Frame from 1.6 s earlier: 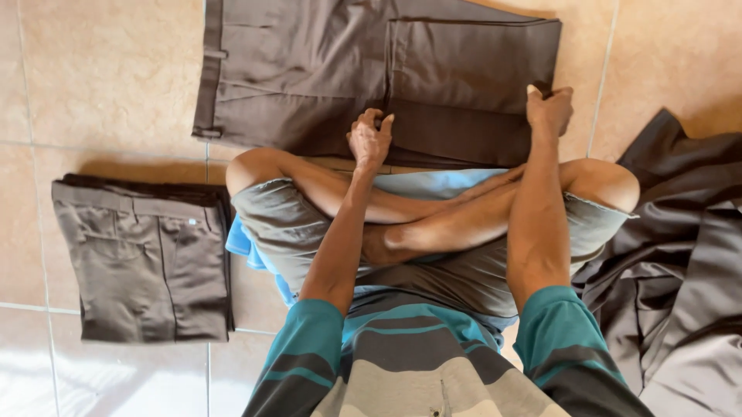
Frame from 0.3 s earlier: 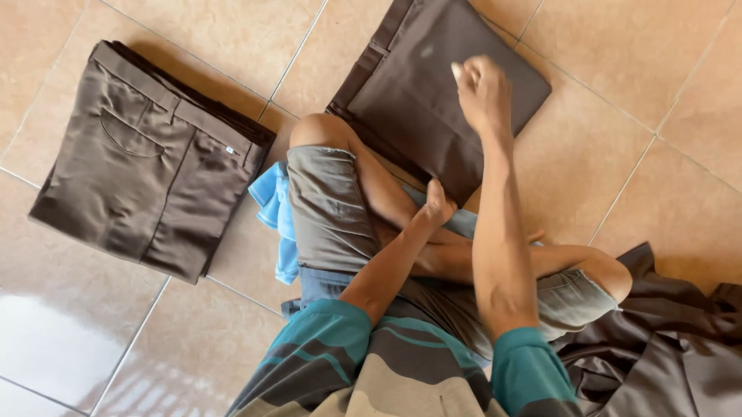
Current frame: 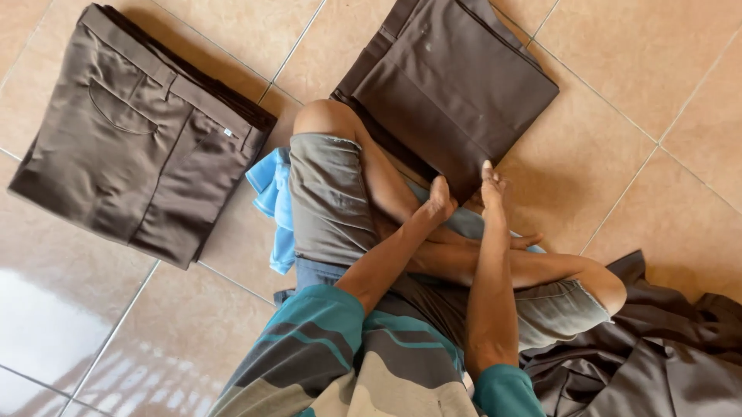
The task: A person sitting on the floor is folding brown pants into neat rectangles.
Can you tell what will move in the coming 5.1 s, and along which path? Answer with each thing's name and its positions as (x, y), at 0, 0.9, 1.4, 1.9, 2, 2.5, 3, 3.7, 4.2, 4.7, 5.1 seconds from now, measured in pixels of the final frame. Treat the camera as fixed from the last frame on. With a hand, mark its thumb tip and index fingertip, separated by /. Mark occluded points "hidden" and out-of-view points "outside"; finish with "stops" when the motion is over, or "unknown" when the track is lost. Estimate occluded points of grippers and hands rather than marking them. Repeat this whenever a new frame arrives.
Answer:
brown pants: (446, 93) (477, 105) (471, 105) (505, 93) (545, 67) (478, 90) (484, 89) (492, 94) (498, 99) (518, 108) (514, 97)
left hand: (443, 177)/(455, 174) (392, 97)/(387, 97) (400, 96)/(382, 92) (500, 80)/(508, 77) (545, 89)/(552, 91) (469, 163)/(481, 153) (443, 151)/(442, 136) (396, 81)/(390, 76) (404, 105)/(396, 101) (419, 110)/(417, 109) (444, 58)/(447, 29)
right hand: (487, 162)/(498, 174) (517, 157)/(524, 167) (509, 159)/(528, 143) (567, 95)/(540, 89) (576, 75)/(540, 58) (525, 146)/(504, 137) (477, 152)/(478, 163) (517, 167)/(517, 175) (523, 165)/(535, 173) (474, 166)/(495, 150) (442, 176)/(441, 152)

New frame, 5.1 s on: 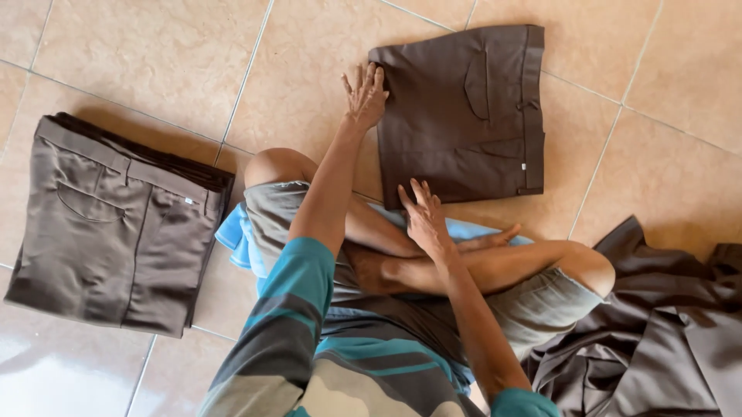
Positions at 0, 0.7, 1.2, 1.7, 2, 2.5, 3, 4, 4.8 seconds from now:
brown pants: (460, 116) (462, 119) (463, 127) (435, 120) (434, 121) (421, 116) (418, 117) (422, 118) (447, 115)
left hand: (385, 93)/(380, 66) (390, 99)/(377, 70) (380, 173)/(374, 157) (354, 148)/(341, 139) (351, 149)/(341, 139) (401, 106)/(395, 74) (419, 179)/(422, 165) (422, 227)/(426, 174) (411, 179)/(410, 164)
right hand: (408, 209)/(400, 187) (414, 219)/(400, 189) (416, 207)/(415, 189) (485, 176)/(499, 181) (486, 174)/(502, 178) (412, 197)/(420, 192) (457, 179)/(457, 183) (485, 158)/(502, 140) (475, 177)/(487, 181)

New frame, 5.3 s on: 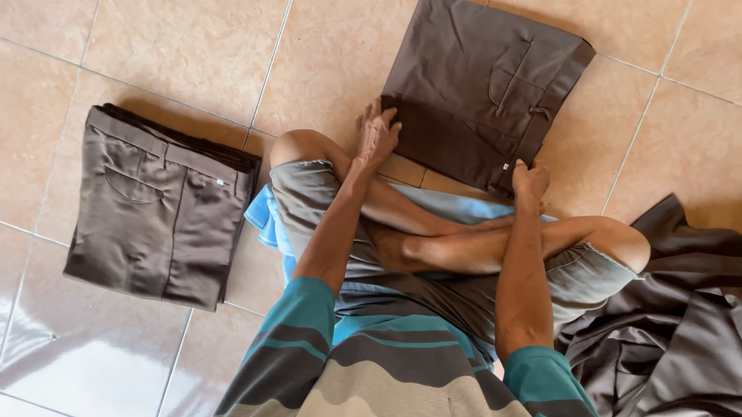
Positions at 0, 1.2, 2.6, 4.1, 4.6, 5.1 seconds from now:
brown pants: (485, 95) (447, 98) (444, 110) (434, 95) (180, 146) (101, 242)
left hand: (400, 123)/(394, 106) (369, 103)/(363, 110) (376, 114)/(359, 101) (354, 86)/(343, 78) (81, 200)/(47, 200) (82, 321)/(92, 331)
right hand: (517, 158)/(535, 163) (511, 146)/(518, 152) (506, 139)/(532, 129) (511, 81)/(519, 86) (253, 47)/(283, 59) (114, 147)/(144, 142)

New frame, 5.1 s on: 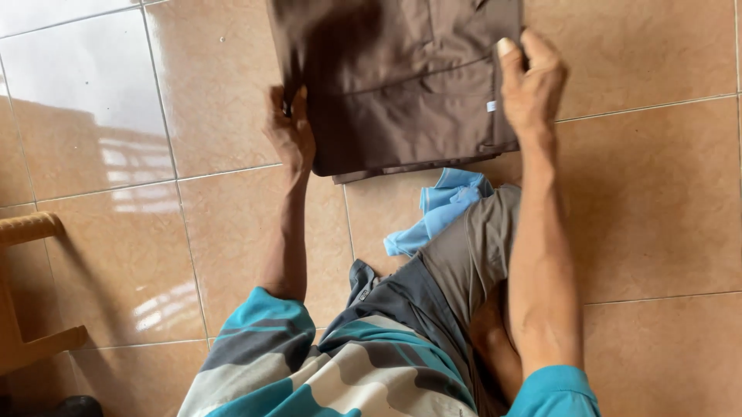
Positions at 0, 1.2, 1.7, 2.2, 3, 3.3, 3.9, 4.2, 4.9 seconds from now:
brown pants: (400, 75) (421, 94) stops
brown pants: hidden hidden outside outside outside outside outside outside (675, 321)
left hand: (302, 90)/(294, 103) (509, 137)/(490, 94) outside outside outside outside outside outside (579, 228)/(594, 210)
right hand: (509, 43)/(523, 66) (657, 252)/(699, 249) outside outside outside outside outside outside (624, 337)/(632, 336)

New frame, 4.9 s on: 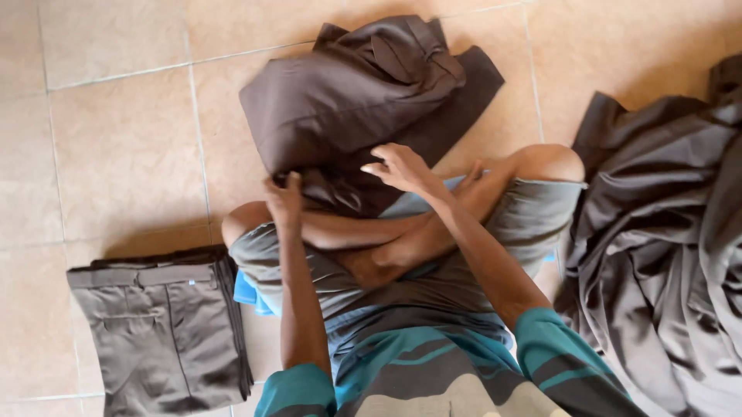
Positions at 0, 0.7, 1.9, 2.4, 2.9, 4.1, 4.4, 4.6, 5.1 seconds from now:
brown pants: (365, 110) (345, 112) (326, 136) (347, 132) (340, 139) (368, 172) (357, 175) (342, 194) (318, 201)
left hand: (296, 182)/(279, 172) (336, 183)/(284, 162) (241, 184)/(233, 173) (333, 158)/(288, 120) (360, 201)/(377, 188) (361, 198)/(353, 181) (361, 164)/(343, 151) (385, 162)/(351, 109) (382, 203)/(374, 156)
right hand: (367, 164)/(374, 150) (383, 168)/(403, 133) (383, 76)/(386, 46) (400, 162)/(415, 133) (419, 139)/(419, 131) (381, 89)/(400, 95) (397, 102)/(410, 111) (402, 137)/(401, 139) (396, 183)/(395, 175)

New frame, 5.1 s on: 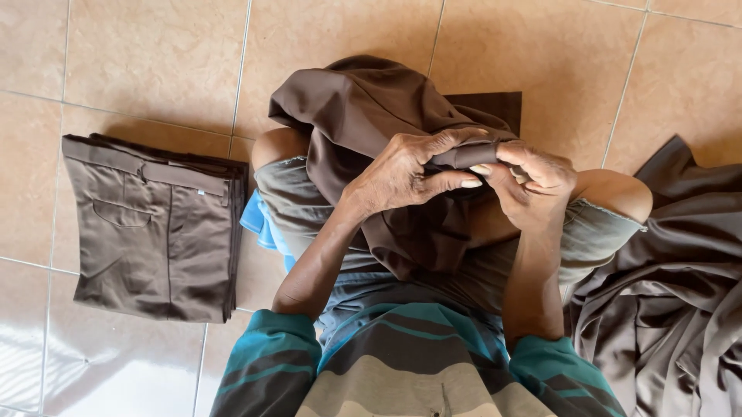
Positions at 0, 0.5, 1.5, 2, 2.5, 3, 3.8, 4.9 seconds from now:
brown pants: (394, 156) (399, 152) (396, 138) (403, 145) (410, 147) (395, 150) (378, 119) (467, 72)
left hand: (480, 185)/(491, 129) (378, 99)/(383, 96) (290, 39)/(301, 42) (381, 60)/(371, 68) (394, 73)/(389, 52) (444, 129)/(456, 110) (265, 41)/(268, 48) (236, 86)/(251, 91)
right hand: (484, 164)/(487, 155) (457, 110)/(451, 113) (476, 155)/(463, 140) (473, 127)/(478, 149) (476, 147)/(479, 142) (473, 149)/(469, 137) (388, 200)/(426, 142) (625, 116)/(658, 88)

